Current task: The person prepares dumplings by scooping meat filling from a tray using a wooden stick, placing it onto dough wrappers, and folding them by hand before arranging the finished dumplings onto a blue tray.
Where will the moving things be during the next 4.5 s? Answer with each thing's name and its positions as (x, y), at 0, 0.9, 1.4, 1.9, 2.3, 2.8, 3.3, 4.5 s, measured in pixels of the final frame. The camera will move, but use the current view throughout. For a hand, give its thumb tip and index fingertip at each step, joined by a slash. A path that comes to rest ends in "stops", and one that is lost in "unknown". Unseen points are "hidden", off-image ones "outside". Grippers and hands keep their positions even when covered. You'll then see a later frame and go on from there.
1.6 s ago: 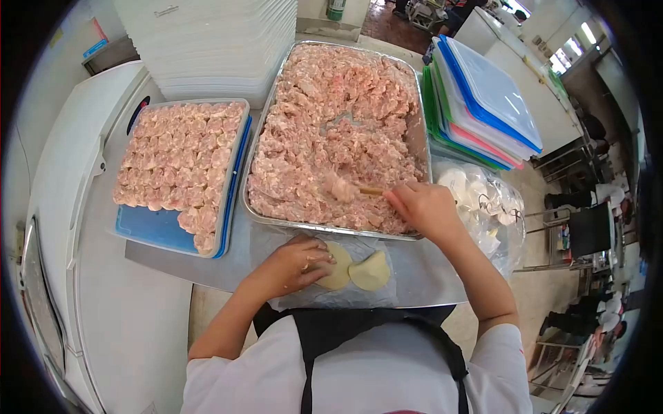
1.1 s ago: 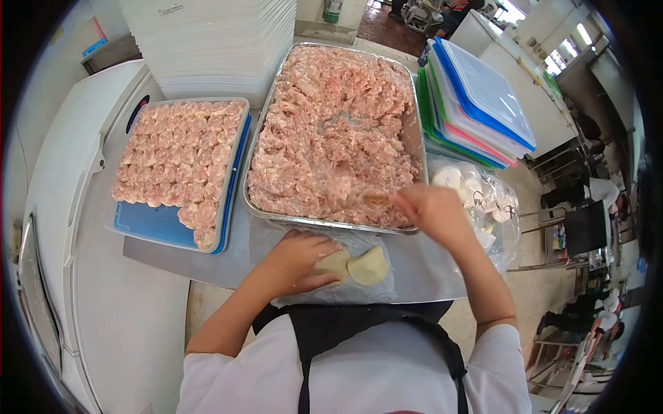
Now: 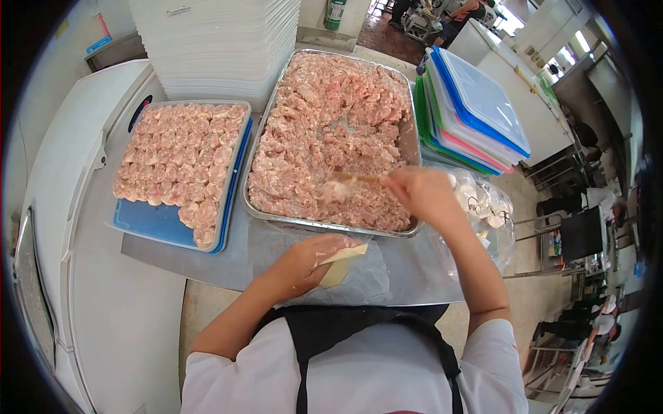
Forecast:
wooden stick: (369, 179) (407, 166) (400, 156) (400, 164) (403, 170) (396, 183) (404, 161) (377, 193)
dumpling wrapper: (346, 253) (382, 220) (370, 207) (377, 213) (351, 189) (344, 201) (382, 199) (331, 230)
dumpling wrapper: hidden hidden hidden hidden (369, 196) (351, 262) stops
left hand: (342, 259)/(353, 246) (340, 184)/(337, 175) (364, 195)/(366, 194) (368, 200)/(373, 197) (329, 171)/(336, 170) (340, 176)/(341, 180) (353, 184)/(353, 160) (327, 237)/(334, 229)
right hand: (386, 183)/(401, 186) (390, 196)/(390, 204) (390, 181)/(383, 194) (386, 195)/(382, 201) (389, 204)/(384, 204) (372, 240)/(382, 221) (383, 196)/(384, 195) (389, 197)/(401, 199)

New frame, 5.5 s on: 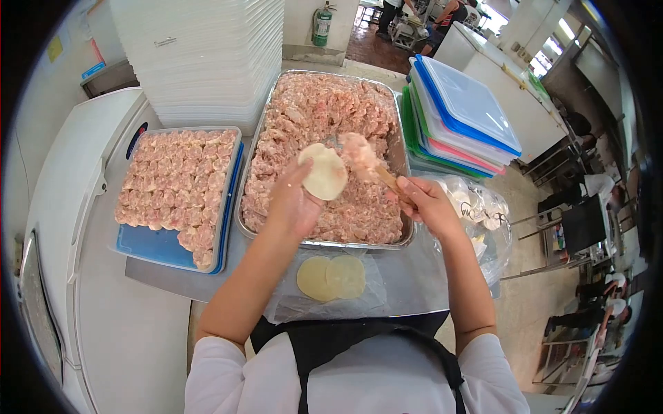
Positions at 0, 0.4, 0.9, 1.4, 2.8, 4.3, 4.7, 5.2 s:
wooden stick: (387, 178) (350, 179) (359, 177) (365, 214) (376, 200) (369, 190) stops
dumpling wrapper: (322, 172) (311, 172) (302, 166) (325, 197) (330, 190) (171, 231) stops
left hand: (308, 155)/(319, 147) (266, 149)/(304, 142) (272, 142)/(299, 140) (342, 222)/(345, 198) (356, 209)/(345, 191) (178, 250)/(174, 208) stops
right hand: (398, 181)/(387, 193) (382, 199)/(383, 187) (393, 194)/(395, 184) (389, 226)/(385, 217) (408, 220)/(408, 205) (397, 211)/(394, 205) stops

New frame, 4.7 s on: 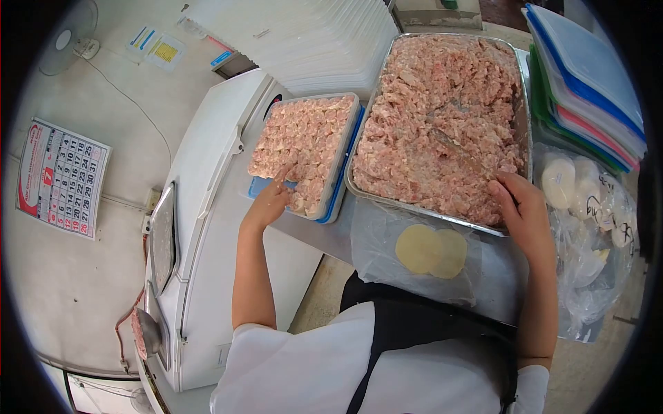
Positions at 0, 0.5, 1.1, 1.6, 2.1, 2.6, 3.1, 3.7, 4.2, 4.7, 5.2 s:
wooden stick: (466, 157) (469, 157) (469, 164) (470, 168) (463, 164) (444, 176) (458, 198) (477, 131) (450, 142) (438, 153) (457, 170)
dumpling wrapper: (443, 253) (443, 253) (443, 253) (445, 257) (420, 240) (383, 198) (406, 215) (437, 126) (422, 130) (417, 129) (423, 148)
left hand: (286, 199)/(290, 164) (287, 202)/(291, 165) (281, 183)/(285, 168) (439, 268)/(448, 257) (408, 225)/(422, 226) (367, 188)/(388, 186) (403, 214)/(416, 212) (386, 98)/(425, 92) (366, 104)/(412, 103) (365, 97)/(403, 101) (429, 190)/(436, 126)
right hand: (495, 187)/(498, 179) (496, 186)/(498, 177) (493, 187)/(494, 184) (489, 185)/(498, 190) (479, 173)/(492, 176) (467, 186)/(482, 189) (465, 206)/(480, 210) (485, 138)/(477, 152) (478, 162)/(483, 146) (469, 174)/(468, 154) (479, 202)/(484, 193)

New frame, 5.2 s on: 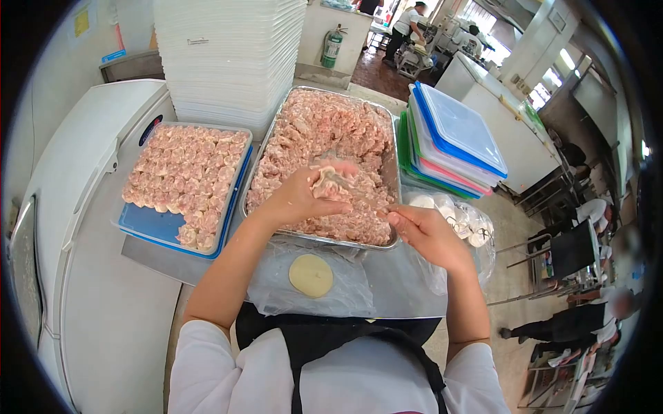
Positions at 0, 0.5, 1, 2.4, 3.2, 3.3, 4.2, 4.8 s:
wooden stick: (369, 201) (361, 193) (364, 209) (352, 199) (347, 220) (360, 208) (348, 200) (353, 203)
dumpling wrapper: (330, 185) (333, 183) (338, 192) (325, 191) (300, 166) (301, 171) (322, 191) (326, 196)
left hand: (345, 216)/(350, 168) (347, 197)/(346, 191) (349, 211)/(351, 175) (332, 212)/(333, 184) (318, 173)/(313, 144) (321, 193)/(320, 160) (344, 202)/(335, 193) (337, 212)/(335, 194)
right hand: (391, 220)/(387, 216) (385, 213)/(383, 196) (382, 224)/(378, 212) (377, 210)/(373, 200) (366, 220)/(378, 224) (379, 210)/(383, 217) (374, 211)/(374, 197) (378, 210)/(374, 199)

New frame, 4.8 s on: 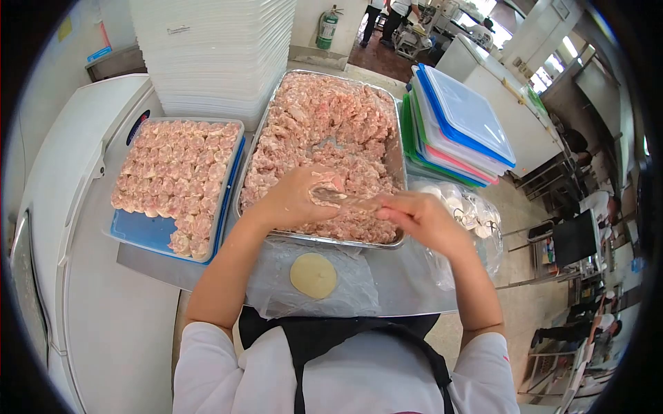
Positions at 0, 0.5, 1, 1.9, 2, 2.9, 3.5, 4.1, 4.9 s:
wooden stick: (357, 203) (360, 191) (359, 193) (362, 188) (359, 187) (377, 193) (381, 181) (363, 170) (386, 205)
dumpling wrapper: (327, 195) (316, 184) (159, 204) (162, 223) (162, 222) (172, 222) stops
stack of round dough wrappers: (313, 275) (313, 275) (313, 275) (313, 275) (313, 275) (313, 275) (313, 275) (313, 275) (326, 279)
left hand: (340, 214)/(337, 192) (345, 209)/(337, 181) (168, 222)/(161, 191) (170, 235)/(163, 186) (171, 237)/(165, 189) (156, 218)/(159, 186) (317, 286)/(320, 274) (319, 283)/(320, 273) (327, 290)/(326, 268)
right hand: (386, 212)/(380, 198) (396, 207)/(393, 193) (382, 205)/(380, 199) (380, 207)/(379, 204) (379, 207)/(379, 204) (394, 205)/(390, 192) (407, 186)/(413, 187) (386, 177)/(390, 179) (342, 305)/(352, 301)

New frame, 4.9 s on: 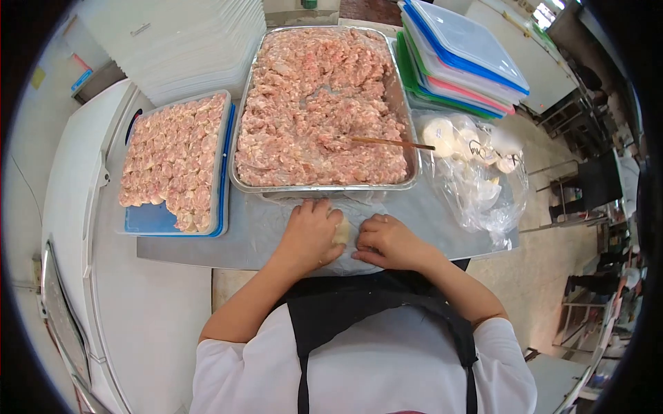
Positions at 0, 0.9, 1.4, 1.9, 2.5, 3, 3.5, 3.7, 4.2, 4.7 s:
stack of round dough wrappers: (337, 231) (317, 226) (315, 226) (319, 218) (326, 213) (356, 211) (373, 161) (325, 215) (424, 127) (345, 179)
left hand: (339, 243)/(335, 219) (314, 221)/(308, 215) (311, 221)/(310, 217) (315, 226)/(310, 205) (291, 208)/(310, 188) (326, 139)/(380, 138) (312, 144)/(368, 142) (310, 155)/(370, 146) (341, 228)/(340, 217) (335, 113)/(396, 113)
right hand: (357, 258)/(368, 252) (360, 258)/(371, 251) (355, 238)/(361, 227) (361, 227)/(365, 221) (378, 216)/(378, 207) (345, 226)/(341, 209) (364, 186)/(353, 162) (338, 216)/(327, 201) (422, 109)/(422, 94) (359, 134)/(402, 118)

